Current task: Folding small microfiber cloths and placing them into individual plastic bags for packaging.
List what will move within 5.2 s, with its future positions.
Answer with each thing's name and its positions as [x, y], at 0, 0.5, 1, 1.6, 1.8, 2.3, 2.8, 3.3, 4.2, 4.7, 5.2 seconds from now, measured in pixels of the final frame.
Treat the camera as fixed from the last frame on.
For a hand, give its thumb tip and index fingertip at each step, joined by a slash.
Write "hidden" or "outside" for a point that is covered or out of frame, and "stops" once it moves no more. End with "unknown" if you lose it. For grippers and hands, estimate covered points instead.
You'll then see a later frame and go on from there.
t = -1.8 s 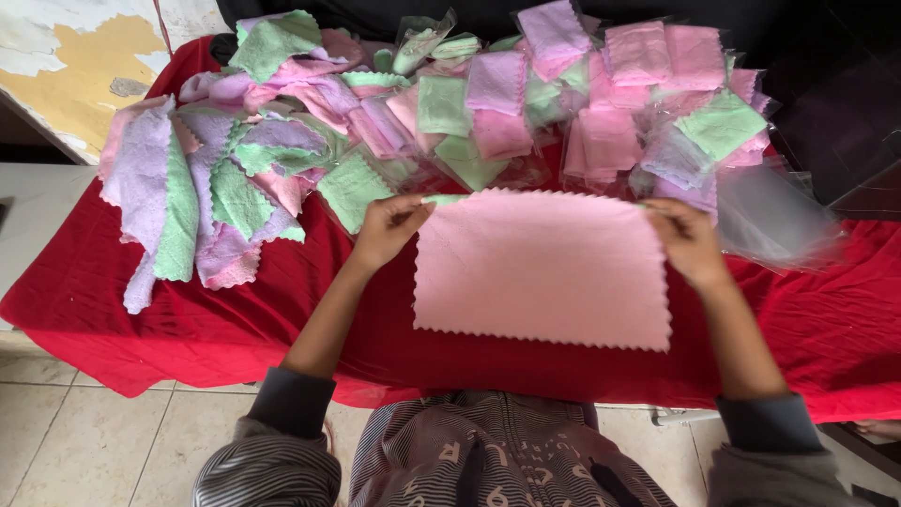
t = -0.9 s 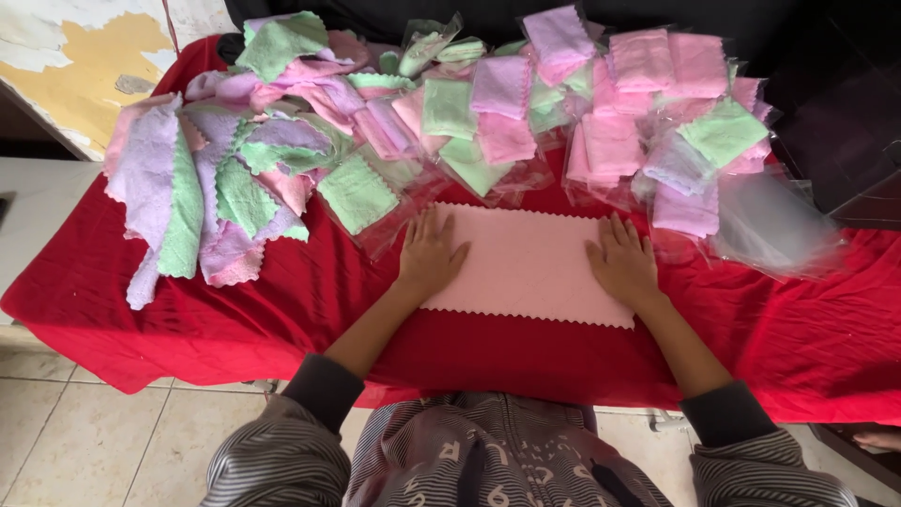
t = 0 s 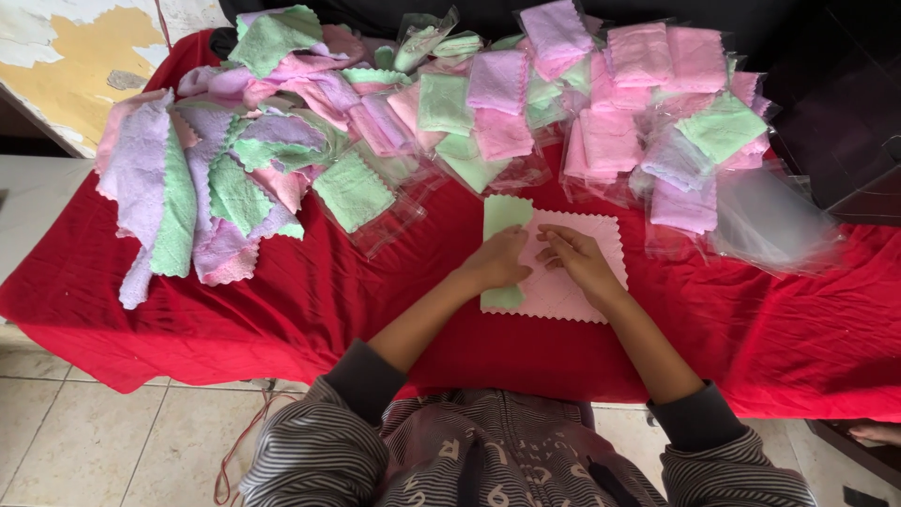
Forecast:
pink and green two-sided cloth: [549, 262] [553, 264] [554, 265] [552, 265] [559, 266] [527, 263] [524, 262] [520, 260] [523, 257] [527, 246] [524, 233]
left hand: [533, 273]/[528, 235] [515, 260]/[523, 220] [505, 313]/[493, 202] [501, 314]/[500, 206] [503, 314]/[503, 208] [507, 302]/[508, 215] [513, 279]/[519, 225] [507, 308]/[508, 225] [506, 299]/[526, 267] [505, 263]/[504, 268] [506, 230]/[486, 210]
right hand: [549, 231]/[539, 229] [552, 235]/[540, 217] [489, 239]/[500, 208] [593, 264]/[620, 231] [601, 254]/[610, 218] [510, 248]/[506, 219] [519, 235]/[517, 209] [517, 314]/[521, 269] [559, 283]/[537, 272] [566, 262]/[559, 266] [558, 240]/[555, 248]

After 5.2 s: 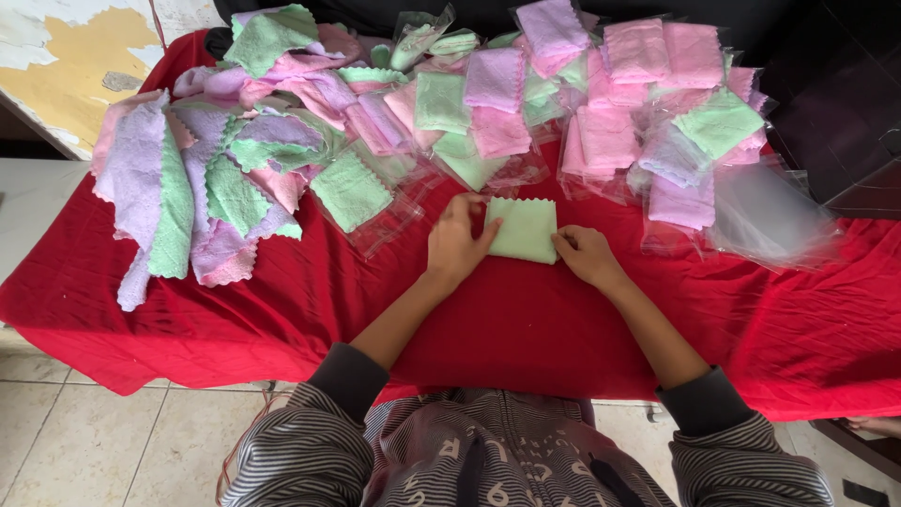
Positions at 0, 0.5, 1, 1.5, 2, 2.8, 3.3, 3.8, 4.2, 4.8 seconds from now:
pink and green two-sided cloth: [521, 230] [519, 230] [517, 231] [515, 248] stops
clear plastic bag: hidden hidden hidden hidden hidden hidden [743, 196] [536, 200] [512, 228] [504, 259]
left hand: [502, 226]/[482, 207] [515, 260]/[531, 238] [489, 250]/[507, 219] [490, 234]/[480, 209] [513, 263]/[531, 248] [513, 263]/[532, 242] [512, 263]/[531, 242] [508, 211]/[522, 208] [495, 207]/[500, 198] [502, 229]/[503, 227]
right hand: [555, 236]/[552, 244] [529, 252]/[529, 213] [528, 257]/[529, 215] [537, 237]/[547, 224] [531, 252]/[522, 227] [765, 218]/[767, 221] [759, 202]/[768, 208] [574, 214]/[575, 202] [558, 219]/[550, 222] [550, 228]/[541, 208]

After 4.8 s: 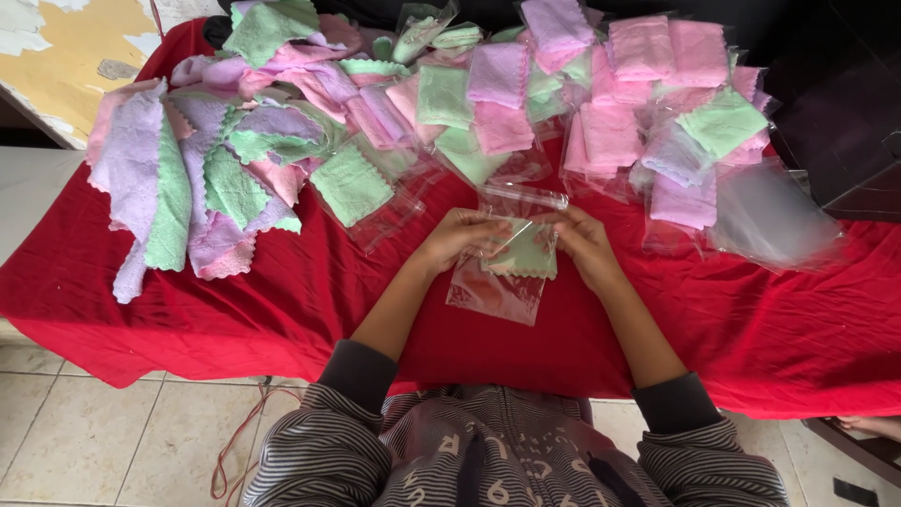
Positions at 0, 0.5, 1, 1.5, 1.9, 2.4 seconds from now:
pink and green two-sided cloth: [520, 249] [520, 249] [520, 249] [520, 249] [521, 235] [561, 236]
clear plastic bag: [507, 255] [524, 193] [514, 190] [499, 189] [471, 182] [463, 189]
left hand: [506, 224]/[507, 223] [424, 185]/[493, 174] [463, 194]/[478, 184] [489, 204]/[491, 192] [476, 197]/[476, 185] [473, 192]/[472, 185]
right hand: [555, 224]/[545, 204] [557, 196]/[555, 193] [541, 203]/[541, 195] [543, 211]/[561, 217] [533, 237]/[560, 204] [574, 220]/[577, 205]

